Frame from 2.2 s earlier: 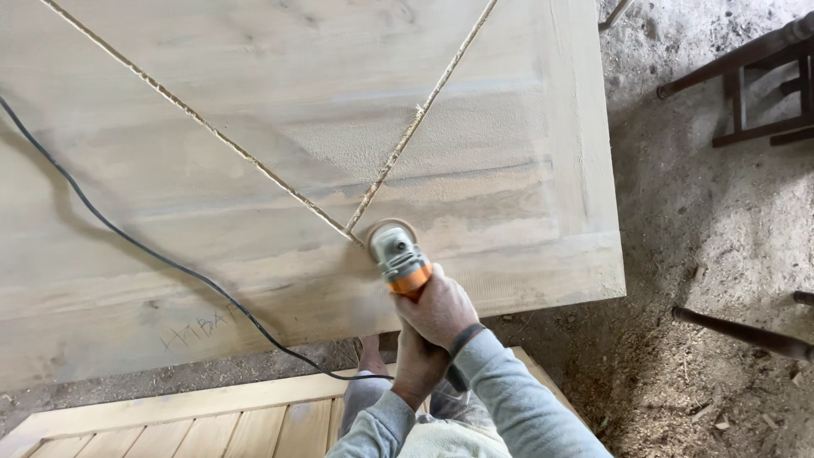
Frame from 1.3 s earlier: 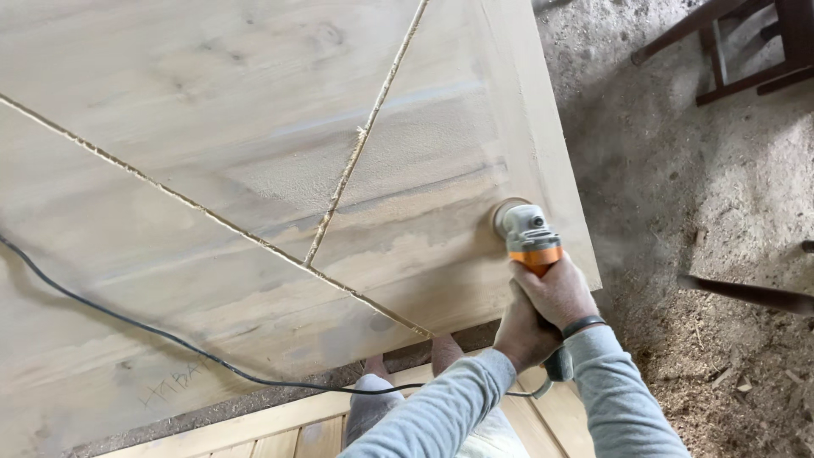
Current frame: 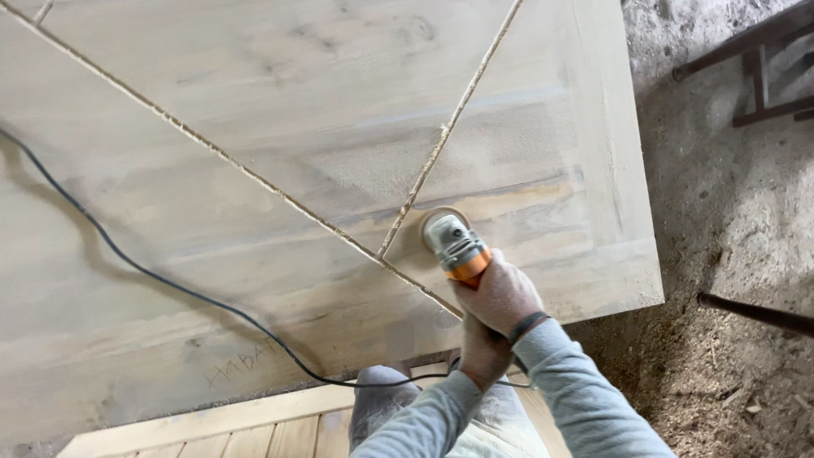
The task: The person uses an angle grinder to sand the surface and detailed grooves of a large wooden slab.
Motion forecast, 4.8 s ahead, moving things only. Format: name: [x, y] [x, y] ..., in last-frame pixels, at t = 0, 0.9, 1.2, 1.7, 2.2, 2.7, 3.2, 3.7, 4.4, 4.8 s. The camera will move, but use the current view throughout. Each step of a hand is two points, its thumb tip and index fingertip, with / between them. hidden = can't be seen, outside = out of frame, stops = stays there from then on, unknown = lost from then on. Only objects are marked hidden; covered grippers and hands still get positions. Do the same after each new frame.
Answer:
orange and gray corded angle grinder: [466, 261] [533, 222] [481, 228] [430, 259] [460, 263] [527, 248] [601, 233] [534, 228] [417, 264] [448, 277]
left hand: [524, 319]/[505, 293] [564, 298]/[527, 260] [524, 293]/[480, 261] [486, 311]/[449, 283] [516, 320]/[484, 291] [577, 310]/[540, 280] [636, 307]/[594, 271] [569, 296]/[526, 263] [475, 316]/[450, 289] [504, 331]/[486, 309]
right hand: [453, 281]/[483, 265] [515, 236]/[530, 234] [465, 244]/[487, 238] [417, 279]/[446, 264] [445, 283]/[477, 268] [511, 266]/[542, 256] [581, 246]/[602, 245] [515, 242]/[528, 239] [412, 287]/[438, 272] [434, 298]/[462, 275]

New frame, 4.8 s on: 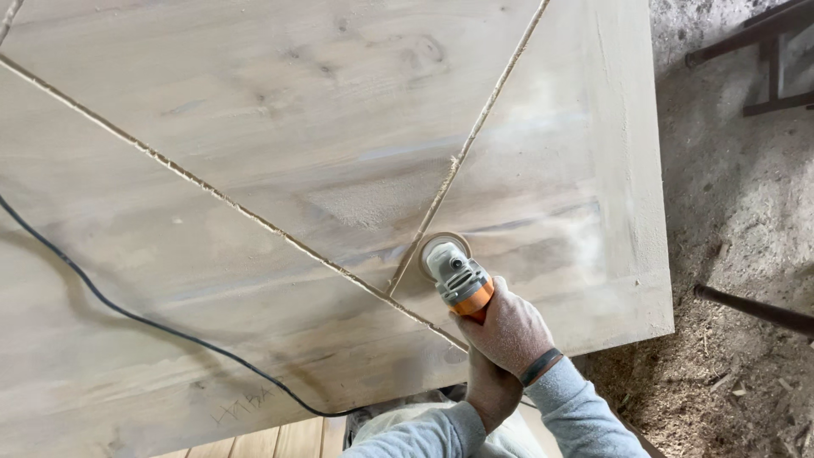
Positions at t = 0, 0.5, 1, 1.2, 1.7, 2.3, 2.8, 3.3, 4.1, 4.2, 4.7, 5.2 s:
orange and gray corded angle grinder: [468, 291] [513, 285] [563, 266] [591, 258] [617, 237] [460, 256] [508, 272] [623, 251] [485, 272] [456, 267] [564, 235] [408, 276]
left hand: [526, 350]/[508, 325] [568, 344]/[544, 316] [614, 329]/[589, 299] [638, 326]/[614, 297] [636, 318]/[601, 275] [508, 320]/[488, 294] [562, 335]/[550, 315] [660, 329]/[631, 298] [534, 337]/[514, 309] [514, 328]/[494, 304] [595, 313]/[562, 277] [463, 335]/[436, 301]
right hand: [455, 316]/[484, 289] [500, 307]/[529, 287] [549, 288]/[578, 275] [575, 275]/[604, 264] [593, 247]/[609, 245] [450, 275]/[479, 265] [501, 294]/[528, 277] [603, 266]/[628, 262] [481, 289]/[504, 275] [459, 285]/[485, 269] [537, 252]/[558, 244] [396, 298]/[425, 280]

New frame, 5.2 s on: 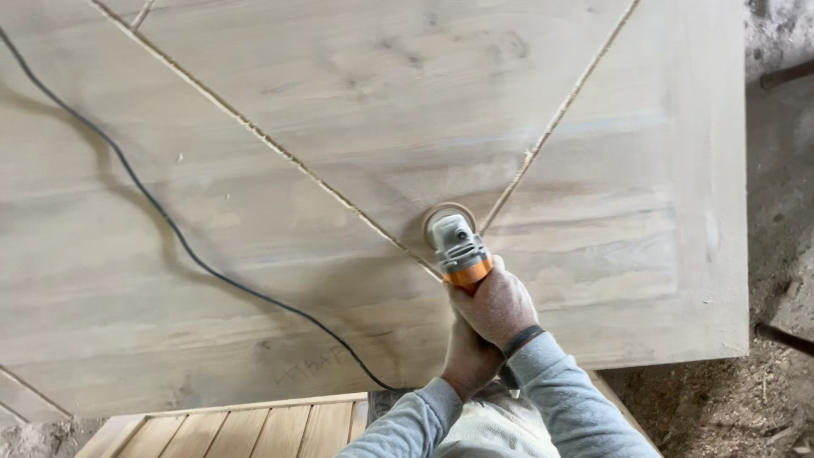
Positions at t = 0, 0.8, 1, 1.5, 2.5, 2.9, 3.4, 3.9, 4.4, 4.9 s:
orange and gray corded angle grinder: [467, 265] [472, 303] [489, 303] [513, 285] [436, 308] [509, 310] [578, 267] [414, 274] [490, 279] [512, 261]
left hand: [517, 328]/[491, 293] [534, 360]/[515, 335] [547, 363]/[524, 331] [549, 368]/[521, 326] [499, 365]/[485, 341] [572, 373]/[542, 334] [604, 347]/[561, 307] [482, 325]/[465, 308] [552, 341]/[525, 310] [547, 344]/[511, 298]
right hand: [453, 284]/[483, 271] [457, 325]/[489, 306] [474, 324]/[507, 308] [493, 304]/[519, 293] [422, 333]/[451, 305] [493, 332]/[524, 310] [551, 283]/[574, 275] [407, 299]/[436, 275] [473, 303]/[507, 283] [492, 279]/[511, 269]

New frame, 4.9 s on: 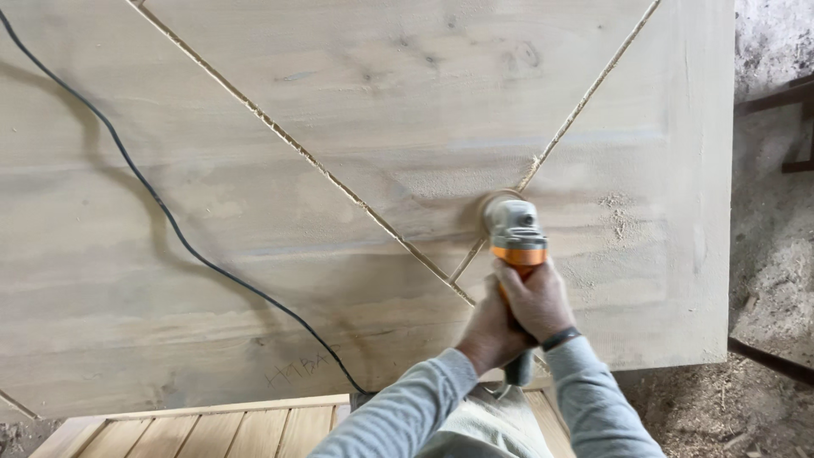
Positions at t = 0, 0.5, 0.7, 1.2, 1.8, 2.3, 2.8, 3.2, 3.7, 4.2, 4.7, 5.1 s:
orange and gray corded angle grinder: [519, 248] [388, 250] [433, 249] [561, 234] [426, 235] [436, 228] [524, 228] [573, 207] [387, 202] [472, 226] [611, 224] [674, 232]
left hand: [550, 328]/[514, 285] [453, 301]/[427, 277] [490, 305]/[474, 282] [601, 316]/[557, 270] [475, 299]/[437, 259] [495, 287]/[471, 259] [576, 296]/[538, 262] [582, 296]/[551, 246] [438, 271]/[402, 229] [524, 290]/[506, 263] [652, 308]/[614, 262] [691, 322]/[657, 272]
right hand: [500, 264]/[516, 257] [384, 274]/[416, 257] [421, 270]/[451, 254] [542, 251]/[566, 243] [412, 254]/[440, 244] [420, 250]/[453, 233] [508, 247]/[536, 236] [548, 220]/[556, 224] [374, 222]/[405, 212] [458, 246]/[490, 232] [589, 241]/[620, 241] [653, 241]/[671, 244]

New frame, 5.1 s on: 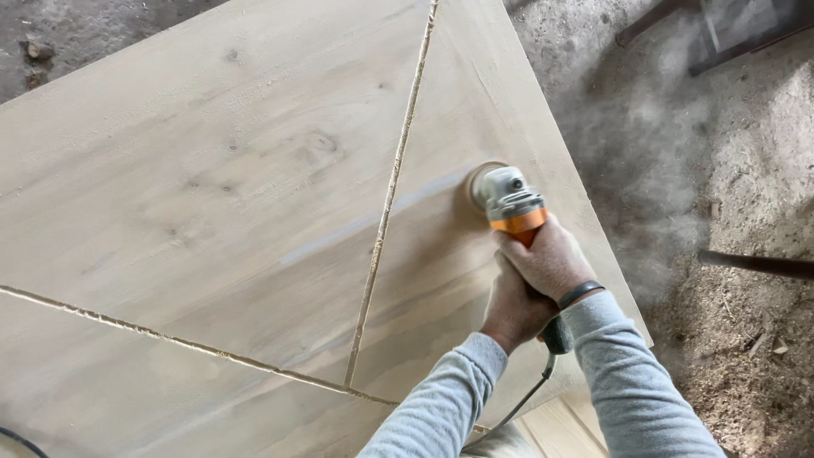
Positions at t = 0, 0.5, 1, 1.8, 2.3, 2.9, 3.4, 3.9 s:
orange and gray corded angle grinder: [518, 215] [475, 203] [415, 265] [500, 228] [416, 280] [537, 235] [438, 250] [516, 280]
left hand: [571, 292]/[528, 255] [528, 282]/[486, 246] [483, 308]/[461, 286] [547, 310]/[504, 269] [482, 330]/[446, 303] [584, 306]/[553, 273] [497, 309]/[476, 286] [566, 344]/[551, 322]
right hand: [501, 237]/[526, 223] [463, 228]/[477, 216] [414, 286]/[439, 265] [486, 249]/[500, 241] [415, 305]/[436, 286] [521, 258]/[537, 249] [440, 275]/[464, 260] [506, 301]/[527, 285]

